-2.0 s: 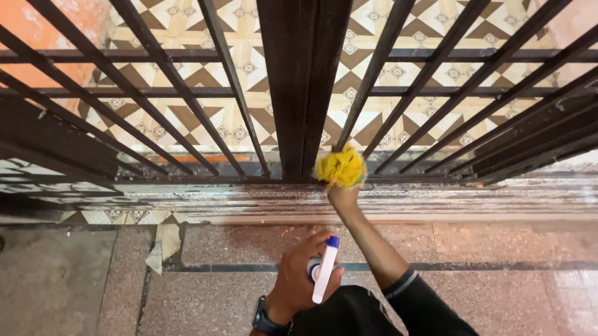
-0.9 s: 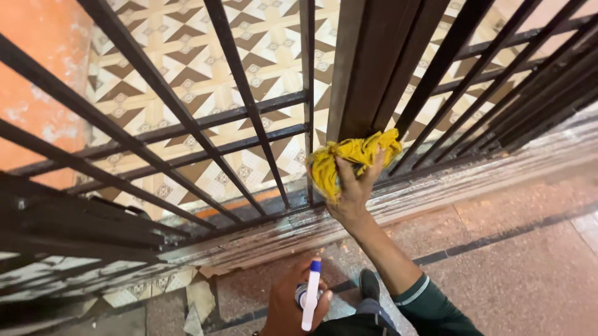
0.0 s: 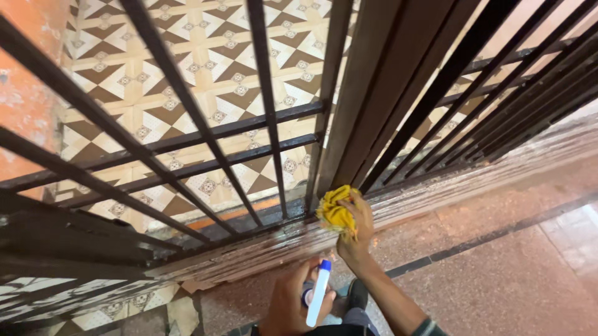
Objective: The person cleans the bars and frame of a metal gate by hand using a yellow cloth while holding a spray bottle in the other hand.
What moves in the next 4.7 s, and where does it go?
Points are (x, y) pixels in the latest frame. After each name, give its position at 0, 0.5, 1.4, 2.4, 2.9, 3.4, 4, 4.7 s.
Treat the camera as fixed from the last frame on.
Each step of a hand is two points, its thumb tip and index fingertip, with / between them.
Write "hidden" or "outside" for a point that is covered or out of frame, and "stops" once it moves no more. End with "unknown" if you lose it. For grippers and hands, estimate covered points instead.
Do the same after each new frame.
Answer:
yellow cloth: (336, 209) (318, 48) (319, 161) (300, 208) (302, 177) (328, 169) (320, 165) (331, 177)
white spray bottle with blue nozzle: (316, 295) (330, 302) (322, 300) (300, 310) (296, 309) (279, 308) (319, 302) (293, 309)
left hand: (330, 295)/(322, 260) (346, 299)/(335, 262) (338, 297)/(324, 264) (314, 306)/(299, 275) (311, 305)/(296, 272) (293, 305)/(279, 272) (334, 292)/(315, 264) (309, 305)/(290, 273)
right hand: (333, 216)/(339, 198) (312, 49)/(335, 10) (317, 163)/(327, 148) (304, 212)/(303, 203) (294, 178)/(313, 158) (306, 191)/(305, 172) (309, 173)/(303, 170) (313, 181)/(311, 171)

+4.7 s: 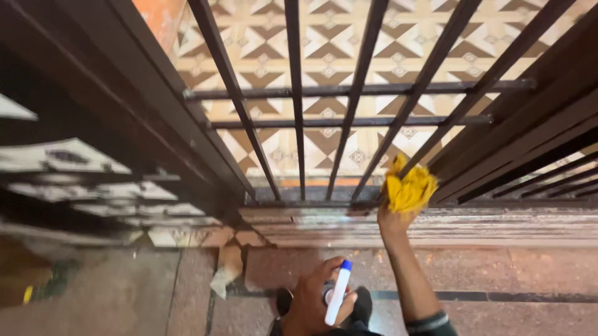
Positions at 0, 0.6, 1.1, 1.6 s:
yellow cloth: (409, 187) (370, 143) (367, 156) (324, 182)
white spray bottle with blue nozzle: (335, 294) (279, 269) (295, 272) (309, 277)
left hand: (352, 297)/(343, 261) (294, 276)/(295, 241) (309, 277)/(307, 241) (321, 282)/(317, 247)
right hand: (388, 184)/(391, 174) (352, 140)/(380, 131) (358, 167)/(369, 145) (331, 193)/(328, 174)

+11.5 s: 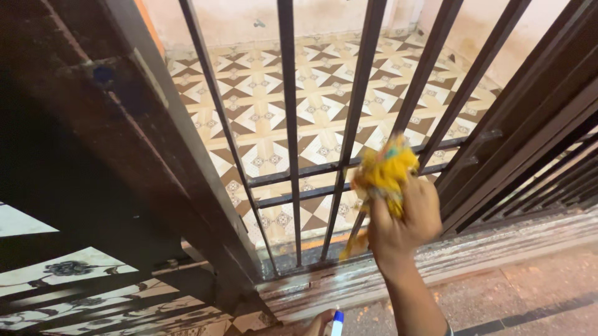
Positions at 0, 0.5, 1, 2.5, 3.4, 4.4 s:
yellow cloth: (386, 173) (404, 212) (362, 252) (259, 238) (270, 248) (267, 247)
right hand: (376, 183)/(388, 168) (385, 213)/(394, 207) (375, 243)/(368, 230) (249, 247)/(250, 237) (261, 240)/(260, 236) (259, 253)/(261, 250)

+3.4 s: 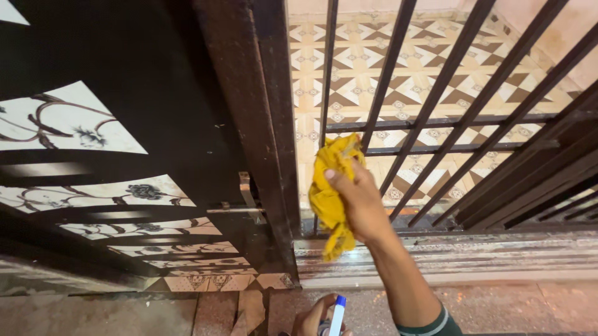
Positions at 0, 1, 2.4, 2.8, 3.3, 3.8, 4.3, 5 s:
yellow cloth: (333, 187) (331, 185) (330, 158) (318, 161) (320, 136) (323, 148) (325, 146) (394, 138)
white spray bottle with blue nozzle: (335, 319) (328, 315) (331, 322) (336, 320) (324, 319) (321, 320) (326, 325) (338, 327)
left hand: (345, 332)/(335, 298) (339, 324)/(329, 289) (339, 331)/(329, 296) (345, 331)/(335, 299) (331, 330)/(322, 298) (332, 330)/(323, 294) (335, 335)/(327, 300) (354, 335)/(343, 296)
right hand: (327, 177)/(324, 175) (324, 187)/(323, 187) (321, 180)/(329, 177) (309, 187)/(325, 181) (308, 164)/(327, 158) (310, 172)/(318, 162) (311, 176)/(318, 165) (358, 165)/(361, 152)

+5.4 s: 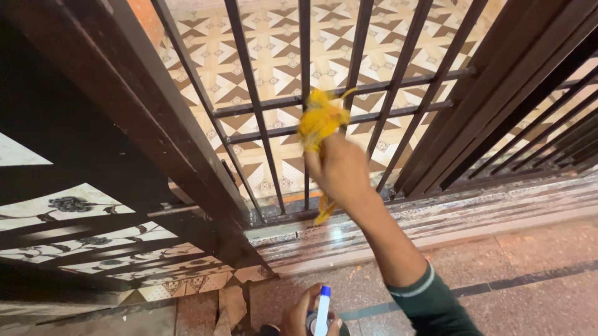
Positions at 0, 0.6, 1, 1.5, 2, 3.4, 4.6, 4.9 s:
yellow cloth: (322, 121) (385, 94) (343, 111) (403, 103) (396, 106) (455, 119) (408, 172) (390, 155)
white spray bottle with blue nozzle: (320, 315) (325, 317) (324, 321) (326, 323) (330, 323) (320, 320) (322, 318) (326, 316)
left hand: (332, 321)/(319, 289) (340, 324)/(331, 289) (340, 323)/(330, 288) (343, 328)/(330, 292) (343, 330)/(335, 293) (336, 323)/(325, 285) (338, 318)/(324, 283) (341, 319)/(329, 281)
right hand: (313, 142)/(320, 137) (363, 116)/(373, 116) (336, 124)/(347, 119) (382, 120)/(384, 109) (388, 128)/(394, 111) (425, 138)/(432, 123) (430, 148)/(408, 132) (421, 129)/(406, 121)

